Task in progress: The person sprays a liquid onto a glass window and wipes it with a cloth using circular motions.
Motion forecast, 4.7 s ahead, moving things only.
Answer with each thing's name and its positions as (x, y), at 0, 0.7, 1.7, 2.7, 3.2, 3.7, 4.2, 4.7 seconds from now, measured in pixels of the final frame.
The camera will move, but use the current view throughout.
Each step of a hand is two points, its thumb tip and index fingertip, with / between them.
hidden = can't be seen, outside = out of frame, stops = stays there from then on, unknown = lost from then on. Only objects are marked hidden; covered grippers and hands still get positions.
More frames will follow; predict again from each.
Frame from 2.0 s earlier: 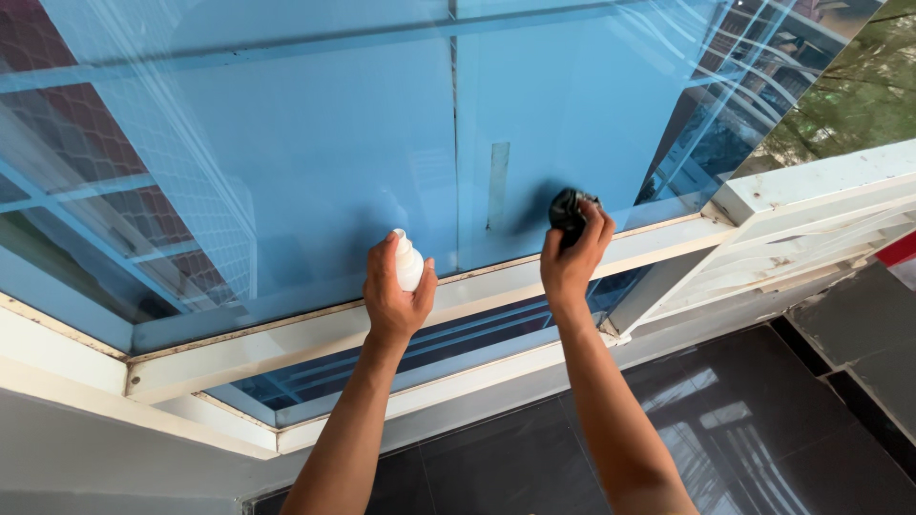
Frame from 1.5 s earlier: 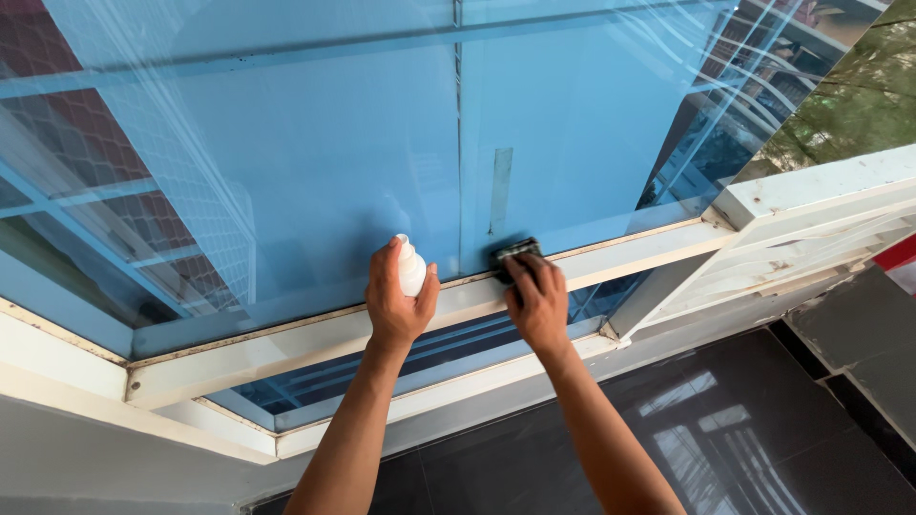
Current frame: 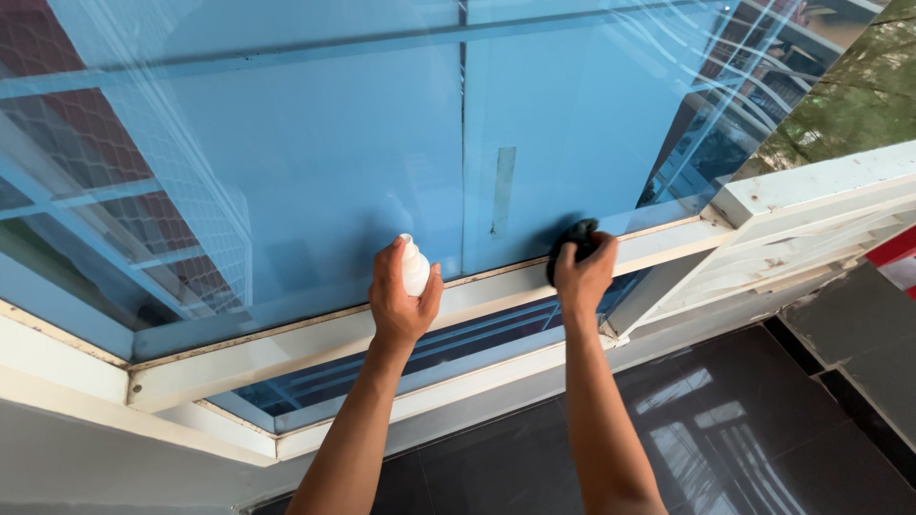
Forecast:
white spray bottle: (414, 269) (414, 269) (415, 269) (416, 268) (417, 270) (414, 270) (398, 279) (321, 314)
dark green plaid cloth: (575, 246) (599, 233) (600, 242) (630, 234) (652, 164) (631, 234) (570, 248) (451, 284)
left hand: (436, 266)/(402, 238) (436, 266)/(403, 239) (438, 265)/(403, 239) (438, 265)/(404, 240) (439, 266)/(405, 240) (437, 266)/(402, 241) (422, 274)/(386, 250) (348, 304)/(300, 286)
right hand: (574, 244)/(595, 233) (601, 230)/(617, 213) (604, 234)/(620, 218) (638, 225)/(654, 212) (657, 163)/(671, 140) (637, 228)/(656, 212) (575, 239)/(590, 224) (451, 273)/(463, 258)

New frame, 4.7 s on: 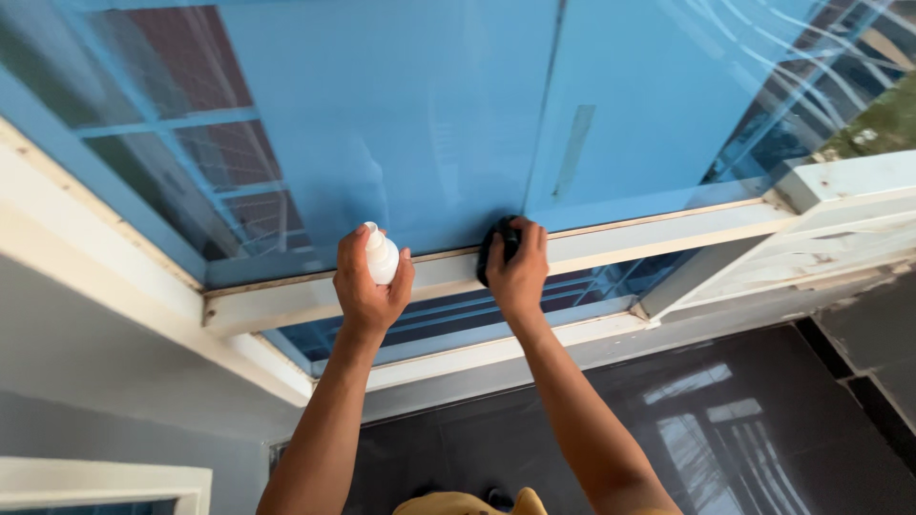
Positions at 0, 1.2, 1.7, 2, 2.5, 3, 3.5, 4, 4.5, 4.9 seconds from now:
white spray bottle: (381, 256) (347, 258) (379, 246) (376, 246) (377, 244) (383, 242) (385, 242) (394, 249) (336, 267) (331, 262)
dark green plaid cloth: (499, 246) (581, 219) (720, 199) (726, 183) (693, 173) (530, 193) (721, 128) (689, 182) (454, 206) (382, 214)
left hand: (404, 250)/(366, 226) (375, 252)/(331, 228) (406, 242)/(358, 217) (399, 240)/(349, 217) (401, 238)/(352, 214) (410, 240)/(365, 212) (411, 238)/(364, 211) (420, 248)/(384, 216) (367, 262)/(318, 234) (362, 257)/(316, 232)
right hand: (501, 235)/(514, 222) (574, 217)/(590, 201) (728, 193)/(753, 181) (692, 198)/(745, 170) (652, 191)/(696, 163) (491, 223)/(493, 193) (673, 155)/(707, 116) (656, 187)/(699, 167) (426, 240)/(437, 210) (356, 245)/(340, 226)

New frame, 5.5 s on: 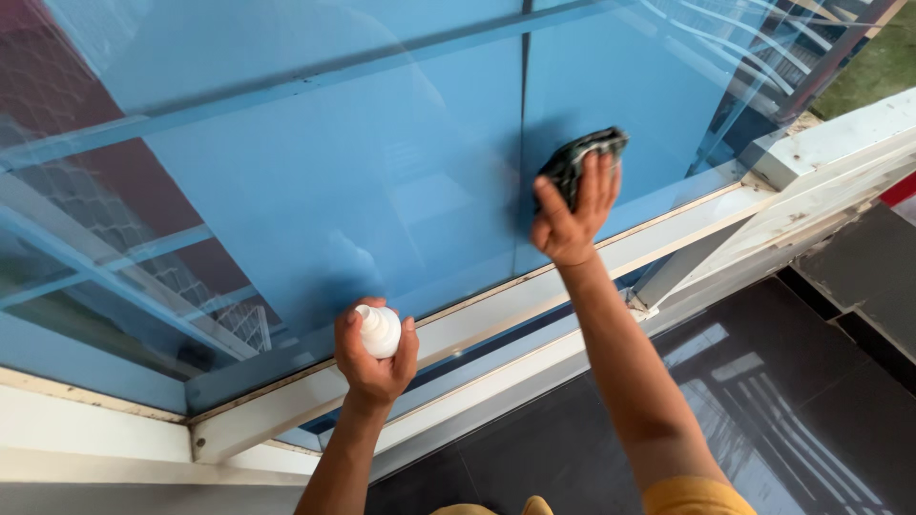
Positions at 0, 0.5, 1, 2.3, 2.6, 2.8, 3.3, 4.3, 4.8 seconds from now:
white spray bottle: (379, 332) (437, 310) (447, 299) (363, 324) (359, 324) (359, 321) (356, 329) (330, 330) (331, 334)
dark green plaid cloth: (580, 163) (722, 115) (664, 223) (402, 223) (437, 210) (527, 170) (687, 154) (382, 276) (528, 216)
left hand: (406, 319)/(357, 308) (460, 302)/(424, 282) (472, 293)/(436, 268) (392, 311)/(340, 300) (386, 309)/(335, 300) (387, 306)/(335, 298) (381, 311)/(330, 309) (357, 316)/(301, 303) (355, 318)/(300, 309)
right hand: (551, 209)/(534, 177) (687, 136)/(722, 100) (689, 217)/(697, 187) (388, 256)/(381, 225) (434, 244)/(432, 202) (515, 203)/(528, 152) (689, 163)/(728, 126) (361, 304)/(346, 287) (500, 235)/(505, 208)

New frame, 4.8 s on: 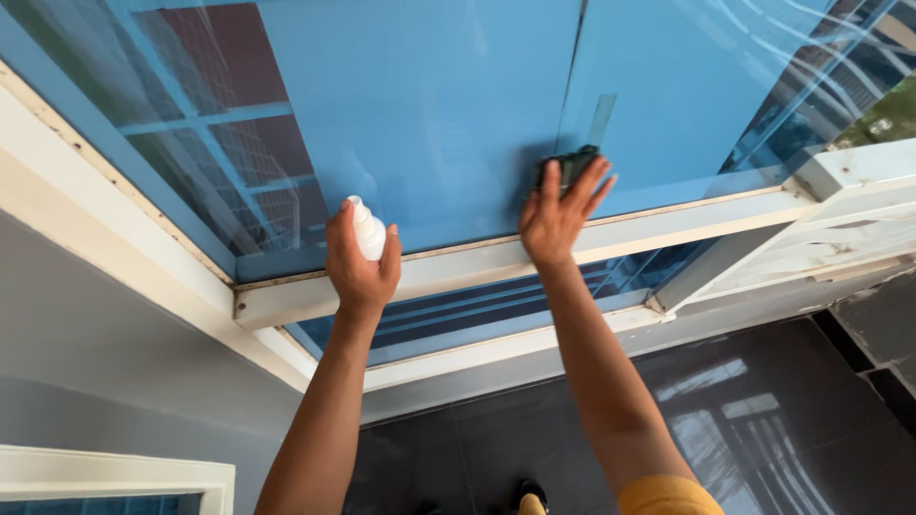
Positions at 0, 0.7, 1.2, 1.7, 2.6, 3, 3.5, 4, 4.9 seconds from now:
white spray bottle: (369, 233) (365, 234) (359, 242) (328, 281) (418, 334) (526, 362) (608, 356) (654, 344) (883, 31)
dark green plaid cloth: (568, 172) (696, 182) (615, 195) (473, 208) (463, 324) (550, 359) (634, 383) (699, 448) (726, 375)
left hand: (392, 227)/(349, 201) (388, 226)/(343, 203) (383, 236)/(339, 210) (353, 272)/(303, 249) (443, 332)/(411, 299) (548, 363)/(530, 328) (628, 359)/(605, 315) (673, 342)/(658, 301) (901, 3)/outside
right hand: (537, 187)/(548, 159) (696, 176)/(731, 173) (607, 184)/(650, 194) (441, 220)/(504, 197) (461, 337)/(457, 305) (575, 362)/(553, 339) (658, 365)/(617, 351) (729, 436)/(696, 409) (747, 362)/(722, 342)

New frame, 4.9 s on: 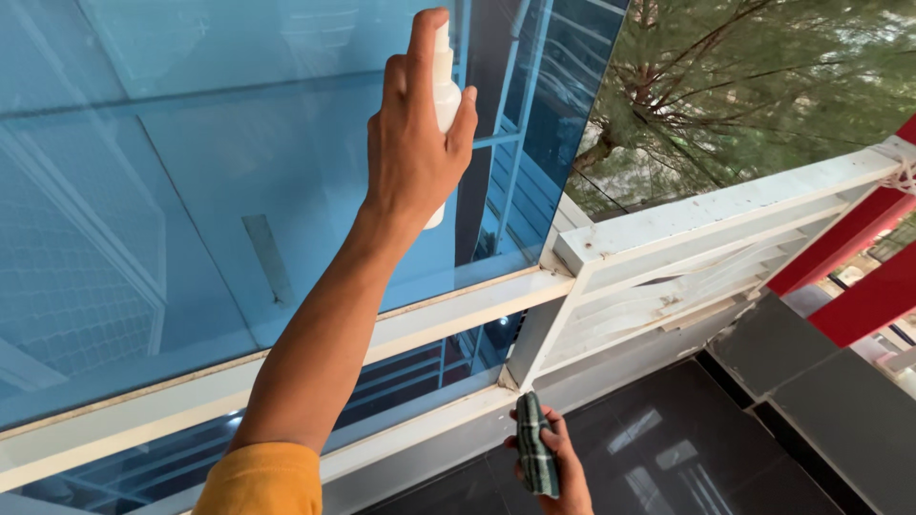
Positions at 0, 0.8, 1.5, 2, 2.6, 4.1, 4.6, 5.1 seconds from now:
white spray bottle: (444, 117) (529, 82) (421, 263) (412, 272) (407, 270) (405, 273) (404, 268) (297, 125)
dark green plaid cloth: (535, 445) (560, 420) (618, 93) (552, 67) (565, 91) (556, 10) (527, 19) (510, 12)
left hand: (468, 88)/(430, 20) (540, 84)/(535, 9) (431, 253)/(407, 230) (428, 264)/(400, 241) (426, 268)/(398, 241) (424, 270)/(397, 244) (422, 266)/(395, 236) (332, 96)/(255, 18)
right hand: (548, 428)/(535, 405) (574, 403)/(559, 390) (604, 116)/(634, 78) (536, 87)/(540, 56) (550, 106)/(554, 74) (557, 24)/outside (519, 36)/outside (495, 31)/outside

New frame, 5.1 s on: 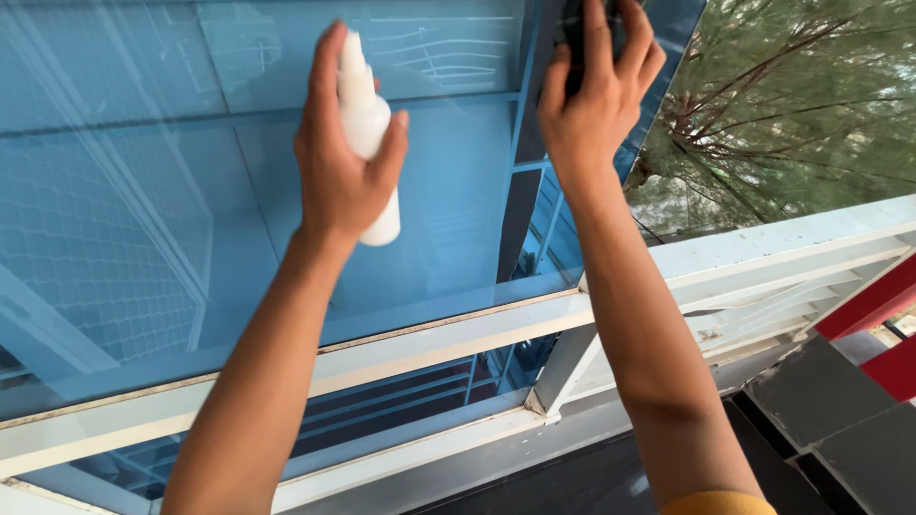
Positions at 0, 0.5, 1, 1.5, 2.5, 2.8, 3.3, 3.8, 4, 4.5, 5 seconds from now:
white spray bottle: (368, 143) (396, 132) (402, 143) stops
dark green plaid cloth: (587, 36) (572, 43) (596, 44) (538, 39) (591, 63) (520, 63) (501, 27) (575, 45) (536, 52) (591, 65) (581, 116)
left hand: (404, 115)/(341, 37) (433, 111)/(374, 29) (435, 134)/(393, 50) stops
right hand: (569, 54)/outside (548, 66)/(565, 6) (573, 69)/(590, 14) (532, 77)/(531, 20) (568, 93)/(569, 45) (515, 99)/(509, 54) (488, 76)/(482, 8) (556, 79)/(553, 24) (522, 86)/(520, 36) (566, 80)/(573, 47) (558, 136)/(565, 113)

